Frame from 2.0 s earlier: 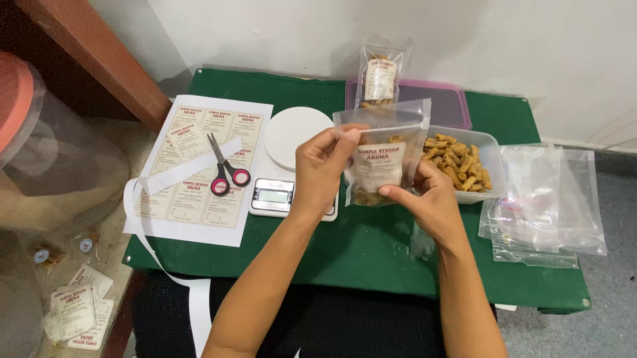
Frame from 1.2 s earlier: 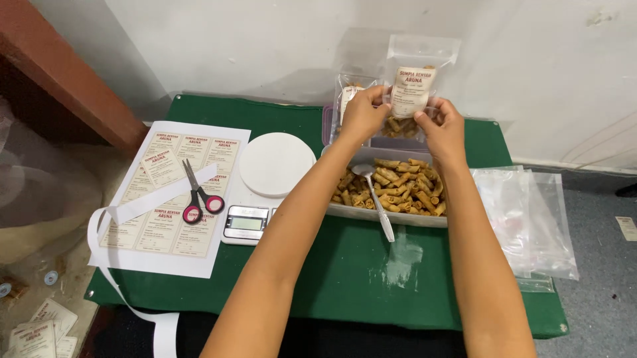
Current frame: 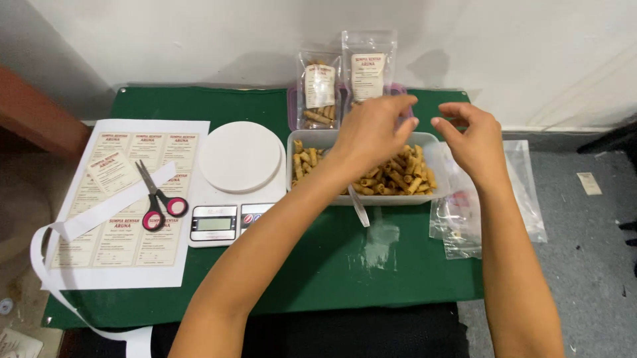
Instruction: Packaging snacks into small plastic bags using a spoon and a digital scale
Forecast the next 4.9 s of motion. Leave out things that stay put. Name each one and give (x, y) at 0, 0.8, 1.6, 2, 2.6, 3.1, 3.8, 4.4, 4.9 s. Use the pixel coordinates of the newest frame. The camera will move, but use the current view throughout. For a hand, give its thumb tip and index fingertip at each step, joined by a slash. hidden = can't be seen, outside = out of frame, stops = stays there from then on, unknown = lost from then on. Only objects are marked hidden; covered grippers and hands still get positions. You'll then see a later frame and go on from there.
unlabeled clear plastic pouch: hidden (474, 186) (359, 197) (305, 197) (269, 170) (272, 174) (264, 172) (266, 155) (267, 157)
metal spoon: (353, 195) (353, 195) (353, 195) (353, 195) (353, 195) (353, 195) (353, 195) (368, 163) (409, 132)
left hand: (409, 120)/(415, 101) (455, 245)/(462, 220) (346, 234)/(398, 212) (325, 251)/(362, 195) (316, 191)/(303, 126) (318, 198)/(307, 131) (317, 204)/(298, 134) (314, 174)/(289, 117) (313, 178)/(292, 121)
right hand: (436, 121)/(442, 109) (486, 203)/(493, 195) (399, 199)/(393, 188) (345, 174)/(328, 183) (324, 170)/(321, 166) (311, 182)/(313, 176) (329, 183)/(333, 167) (370, 163)/(370, 157) (449, 119)/(444, 113)

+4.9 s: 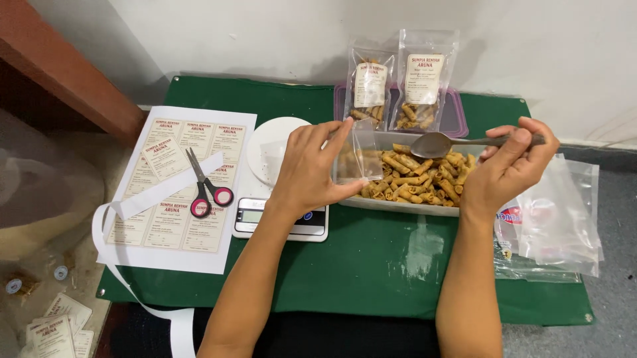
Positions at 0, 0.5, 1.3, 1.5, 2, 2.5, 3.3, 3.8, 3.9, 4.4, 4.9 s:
unlabeled clear plastic pouch: (320, 156) (321, 160) (306, 159) stops
metal spoon: (476, 142) (449, 151) (415, 158) (426, 157) (431, 152) (414, 156) (406, 157) (436, 149) (426, 151) (426, 154) (419, 154)
left hand: (364, 181)/(351, 122) (364, 185)/(354, 128) (351, 182)/(340, 127) (347, 182)/(338, 127) (346, 179)/(336, 129) stops
right hand: (528, 132)/(520, 125) (492, 131)/(485, 128) (456, 135)/(453, 129) (476, 134)/(474, 133) (481, 133)/(476, 132) (461, 134)/(457, 128) (452, 136)/(449, 136) (491, 135)/(490, 135) (479, 134)/(478, 136) (487, 146)/(487, 146) (479, 157)/(483, 153)

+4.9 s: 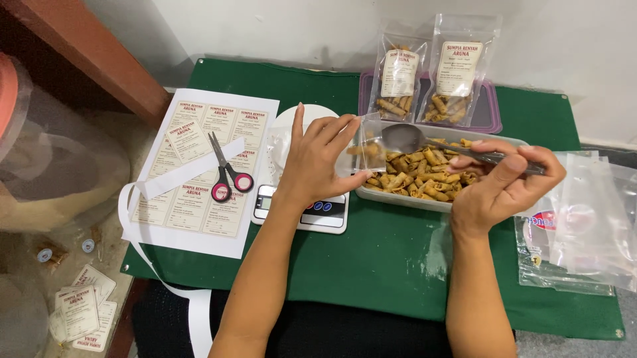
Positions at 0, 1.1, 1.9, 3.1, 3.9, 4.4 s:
metal spoon: (460, 150) (426, 151) (474, 142) (466, 141) (427, 150) (421, 152)
right hand: (522, 157)/(526, 152) (464, 140)/(465, 132) (531, 134)/(535, 134) (534, 142)/(540, 135) (480, 140)/(480, 124) (462, 139)/(463, 127)

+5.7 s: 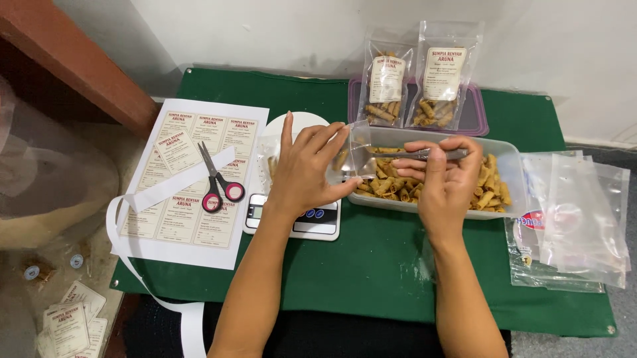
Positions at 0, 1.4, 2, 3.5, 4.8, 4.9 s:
metal spoon: (403, 155) (487, 167) (486, 160) (443, 152) (453, 158) (438, 159)
right hand: (442, 149)/(448, 146) (536, 147)/(534, 141) (542, 146)/(541, 140) (502, 147)/(500, 144) (511, 151)/(512, 149) (495, 150)/(496, 149)

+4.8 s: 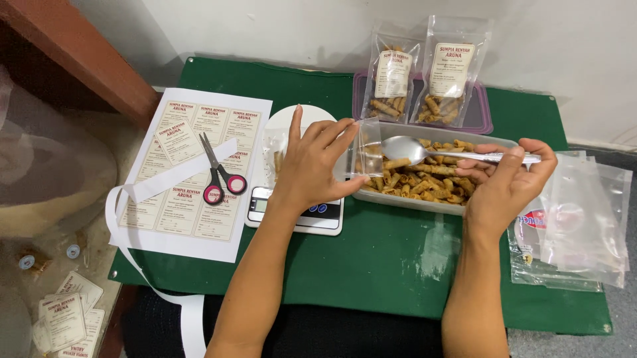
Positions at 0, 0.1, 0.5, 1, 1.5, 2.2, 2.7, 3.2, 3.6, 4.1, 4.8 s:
metal spoon: (461, 155) (445, 156) (434, 152) (434, 154) (449, 151) (425, 157) (443, 159) (437, 159) (426, 163) (465, 160) (446, 158)
right hand: (520, 149)/(521, 147) (504, 148)/(505, 147) (489, 153)/(492, 153) (491, 151)/(490, 148) (491, 158)/(492, 150) (452, 165)/(448, 156) (493, 159)/(496, 147) (489, 153)/(488, 151) (475, 151)/(474, 147) (523, 155)/(523, 153) (496, 164)/(500, 164)

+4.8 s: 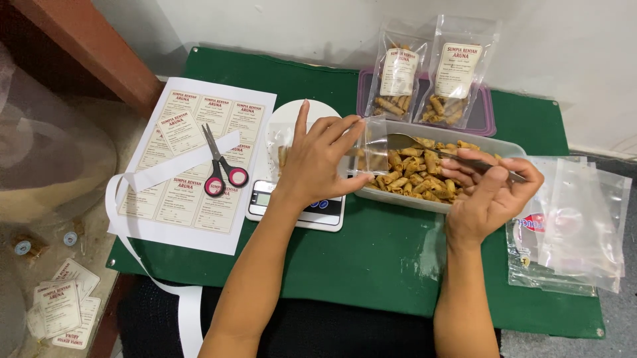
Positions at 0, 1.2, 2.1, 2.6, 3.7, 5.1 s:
metal spoon: (453, 157) (460, 159) (462, 165) (449, 162) (468, 163) (417, 157)
right hand: (503, 165)/(507, 164) (511, 158)/(509, 158) (513, 160)/(516, 150) (491, 154)/(488, 153) (531, 161)/(526, 163) (461, 170)/(460, 169)

